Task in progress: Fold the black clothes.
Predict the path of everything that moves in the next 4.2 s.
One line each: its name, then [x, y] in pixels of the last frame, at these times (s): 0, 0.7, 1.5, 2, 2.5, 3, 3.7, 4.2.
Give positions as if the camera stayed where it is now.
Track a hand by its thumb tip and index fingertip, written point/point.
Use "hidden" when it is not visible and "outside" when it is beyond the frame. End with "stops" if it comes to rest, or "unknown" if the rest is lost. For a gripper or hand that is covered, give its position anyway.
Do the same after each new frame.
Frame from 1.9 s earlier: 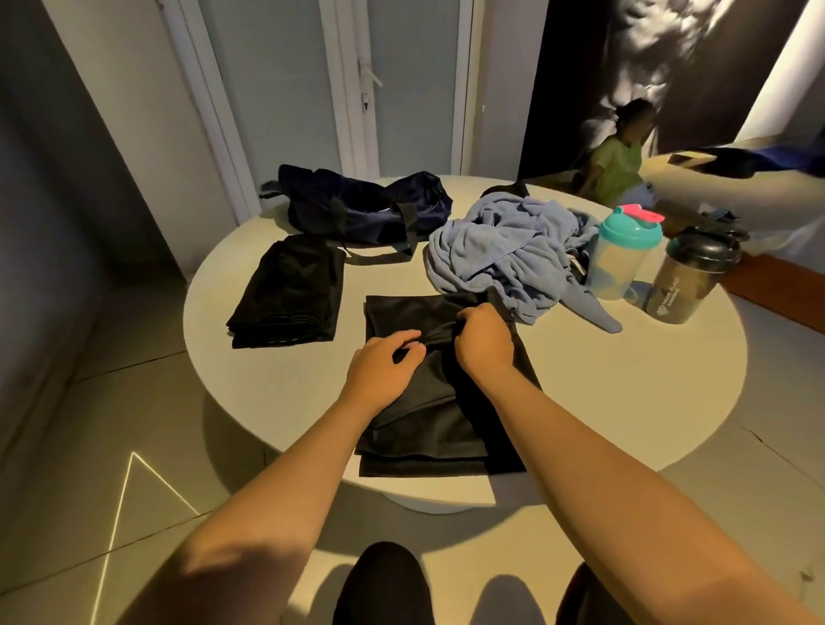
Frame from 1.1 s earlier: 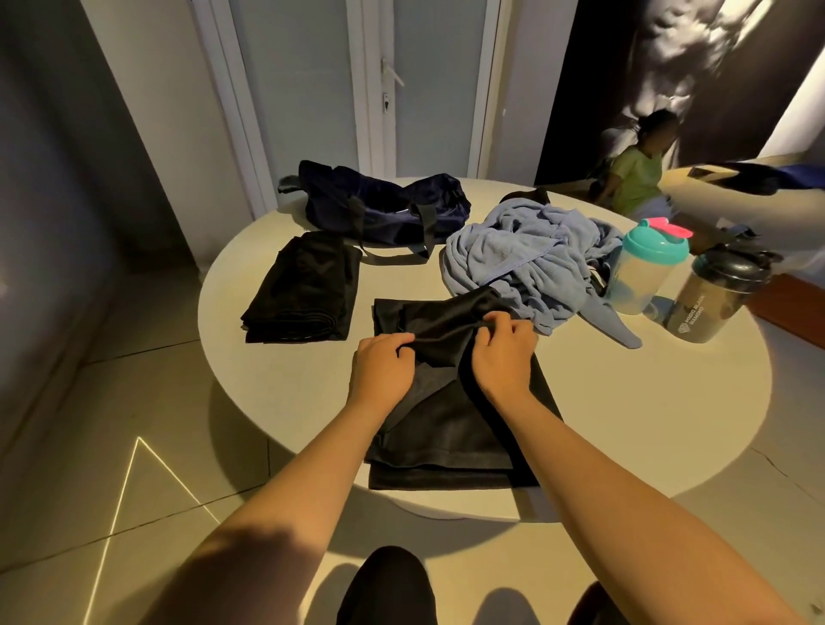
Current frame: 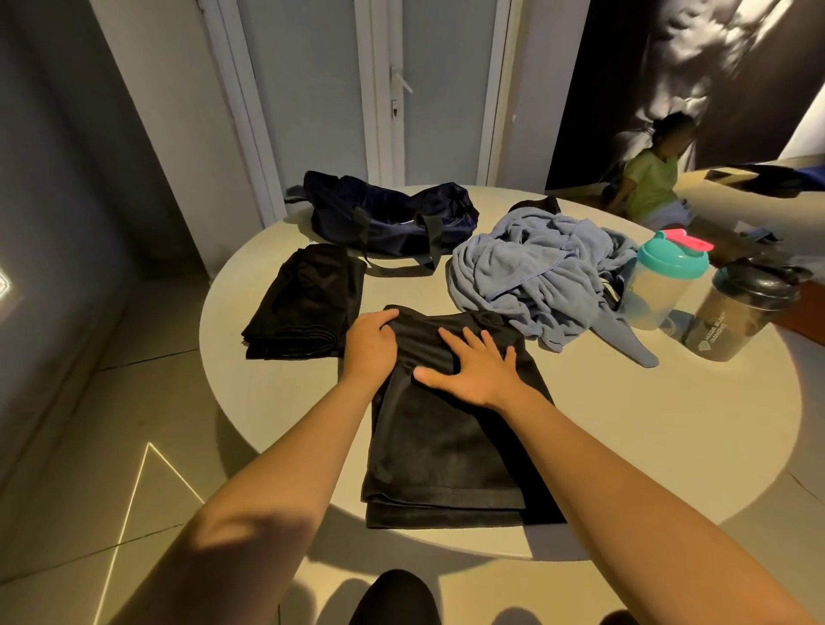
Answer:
left hand: [384, 327]/[391, 311] [411, 334]/[403, 310] [404, 369]/[393, 340] [380, 399]/[402, 376] [415, 388]/[406, 341] [427, 348]/[423, 322] [461, 366]/[445, 340] [458, 447]/[446, 405]
right hand: [418, 365]/[441, 330] [429, 337]/[440, 317] [434, 361]/[447, 338] [423, 418]/[441, 374] [447, 400]/[460, 366] [452, 351]/[456, 333] [479, 361]/[488, 348] [486, 429]/[489, 413]

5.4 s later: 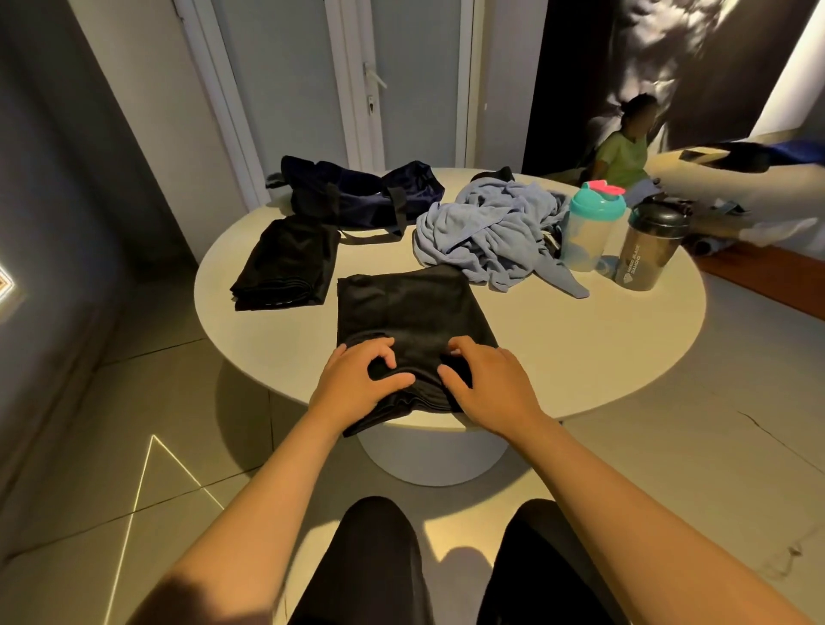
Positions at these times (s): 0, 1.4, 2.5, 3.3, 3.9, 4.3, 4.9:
plain black garment: [415, 341] [411, 350] [430, 342] [420, 341] [444, 341] [472, 339] [465, 327]
left hand: [410, 374]/[392, 370] [368, 325]/[376, 329] [384, 301]/[380, 283] [366, 308]/[374, 298] [416, 322]/[415, 321] [419, 314]/[411, 312] [419, 326]/[423, 316]
right hand: [444, 363]/[447, 348] [464, 361]/[459, 342] [485, 302]/[489, 307] [458, 317]/[466, 329] [469, 333]/[474, 329] [447, 341]/[452, 329] [465, 342]/[458, 330]

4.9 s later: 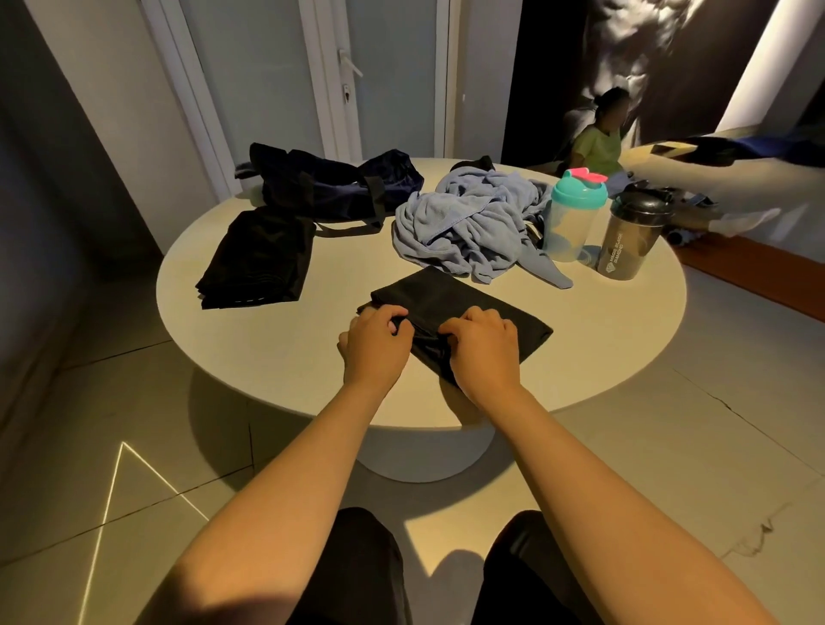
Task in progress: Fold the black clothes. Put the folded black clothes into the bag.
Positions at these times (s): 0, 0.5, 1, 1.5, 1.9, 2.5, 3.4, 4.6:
plain black garment: [449, 320] [459, 319] [459, 320] [452, 327] [421, 332] [406, 339] [324, 280] [266, 244]
left hand: [401, 319]/[405, 309] [428, 337]/[431, 316] [428, 339]/[436, 331] [419, 334]/[424, 347] [388, 327]/[376, 307] [366, 330]/[374, 294] [287, 258]/[293, 225] [256, 238]/[252, 231]
right hand: [450, 335]/[441, 323] [468, 350]/[460, 328] [467, 348]/[460, 335] [457, 335]/[452, 336] [433, 337]/[444, 325] [424, 325]/[432, 309] [346, 264]/[346, 229] [289, 248]/[290, 242]

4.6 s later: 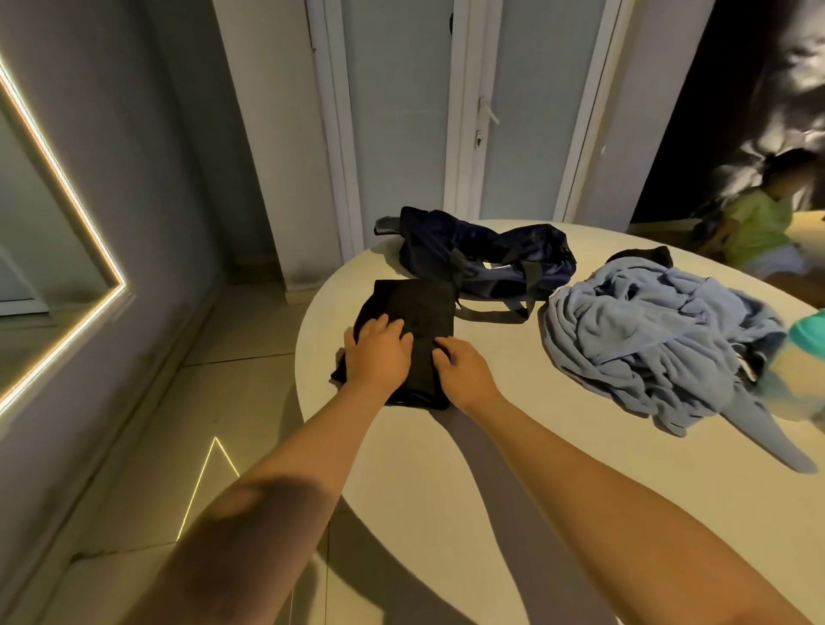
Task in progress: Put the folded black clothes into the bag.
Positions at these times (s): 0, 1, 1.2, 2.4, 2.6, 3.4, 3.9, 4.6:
plain black garment: [412, 338] [396, 339] stops
black shorts with white stripes: [750, 366] [750, 366] [750, 366] [653, 476] [658, 481] [682, 525] [692, 484] [692, 484]
blue-grey cloth: [657, 338] [654, 327] [634, 325] [642, 349] [642, 349] [647, 369] [638, 362] [616, 350]
shaker bottle with teal lid: [802, 369] [802, 369] [802, 369] [802, 369] [802, 369] outside outside outside
left hand: [405, 331]/[399, 317] [641, 356]/[643, 330] [656, 362]/[657, 348] [670, 400]/[643, 359] [657, 411]/[642, 368] [667, 430]/[663, 425] [683, 418]/[658, 361] [600, 341]/[599, 290]
right hand: [439, 348]/[437, 336] [653, 399]/[646, 365] [682, 391]/[662, 388] [757, 426]/[753, 419] [822, 447]/outside [784, 427]/[816, 387] [716, 378]/[695, 368] [673, 349]/[659, 347]

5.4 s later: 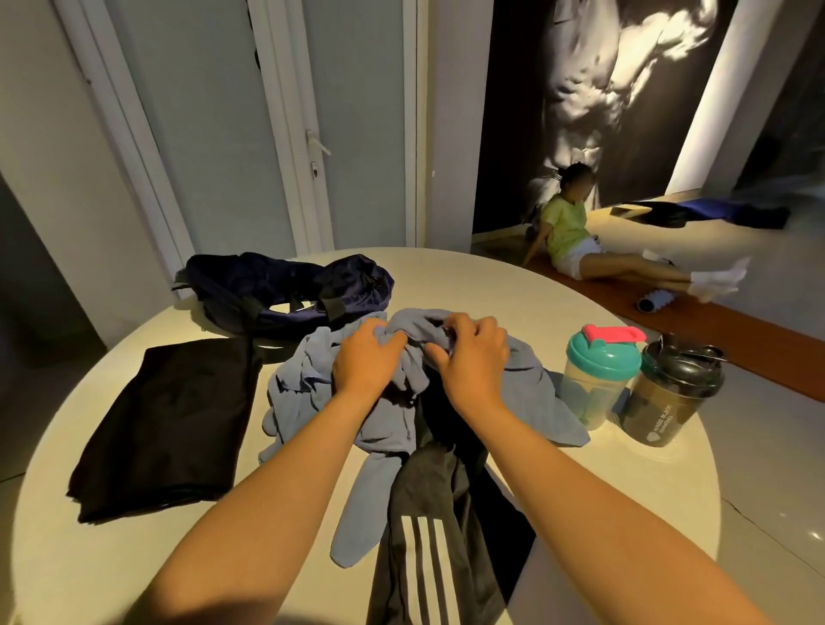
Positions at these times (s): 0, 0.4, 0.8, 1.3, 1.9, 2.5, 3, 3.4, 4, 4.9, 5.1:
black shorts with white stripes: [451, 509] [451, 509] [451, 509] [461, 505] [459, 581] [408, 584] [408, 584] [408, 584] [438, 551] outside outside
blue-grey cloth: [406, 367] [395, 363] [364, 356] [363, 359] [363, 378] [360, 386] [369, 353] [413, 339] [422, 355] stops
left hand: [397, 331]/[383, 348] [363, 327]/[330, 287] [430, 347]/[418, 330] [380, 345]/[352, 309] [407, 387]/[392, 370] [370, 415]/[353, 397] [388, 380]/[374, 364] [450, 386]/[437, 351] [427, 418]/[422, 391] outside/[395, 602] outside
right hand: [433, 343]/[450, 328] [432, 387]/[433, 344] [428, 360]/[415, 337] [459, 415]/[464, 359] [445, 426]/[462, 392] [452, 447]/[446, 427] [431, 344]/[427, 352] [449, 387]/[465, 345] [455, 441]/[461, 414] outside outside

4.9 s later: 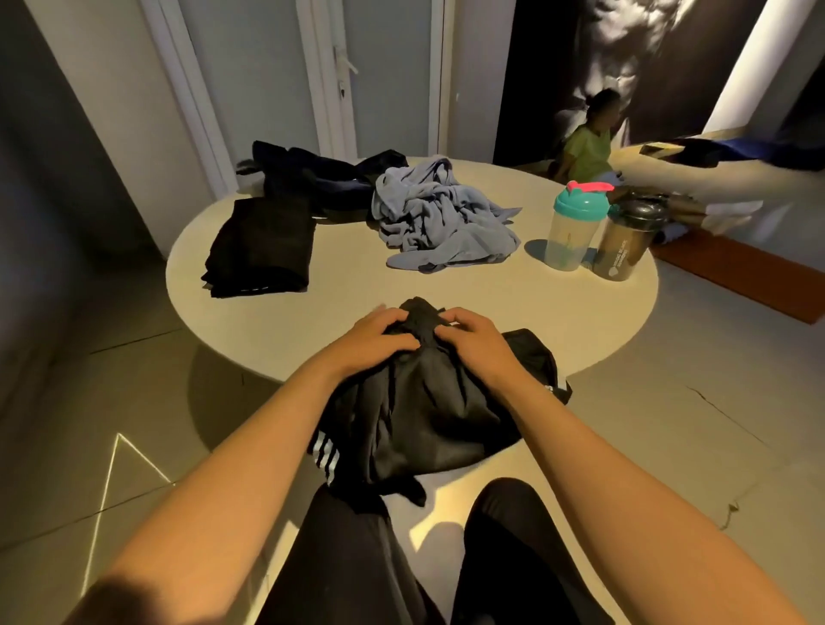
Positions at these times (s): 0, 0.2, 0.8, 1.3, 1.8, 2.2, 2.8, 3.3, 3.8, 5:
black shorts with white stripes: [425, 399] [442, 418] [410, 396] [426, 361] [418, 375] [419, 373] [403, 353] [409, 336] [415, 328] [417, 367]
left hand: [421, 340]/[418, 326] [456, 349]/[451, 350] [369, 295]/[357, 261] [393, 273]/[379, 271] [390, 303]/[375, 322] [376, 285]/[367, 293] [361, 257]/[367, 259] [402, 290]/[393, 287] [408, 283]/[403, 280] [329, 330]/[319, 304]
right hand: [440, 328]/[431, 330] [460, 333]/[453, 335] [439, 351]/[456, 329] [453, 266]/[466, 275] [444, 322]/[467, 325] [483, 292]/[475, 284] [454, 305]/[449, 298] [436, 288]/[444, 279] [443, 313]/[446, 297] [429, 362]/[427, 342]

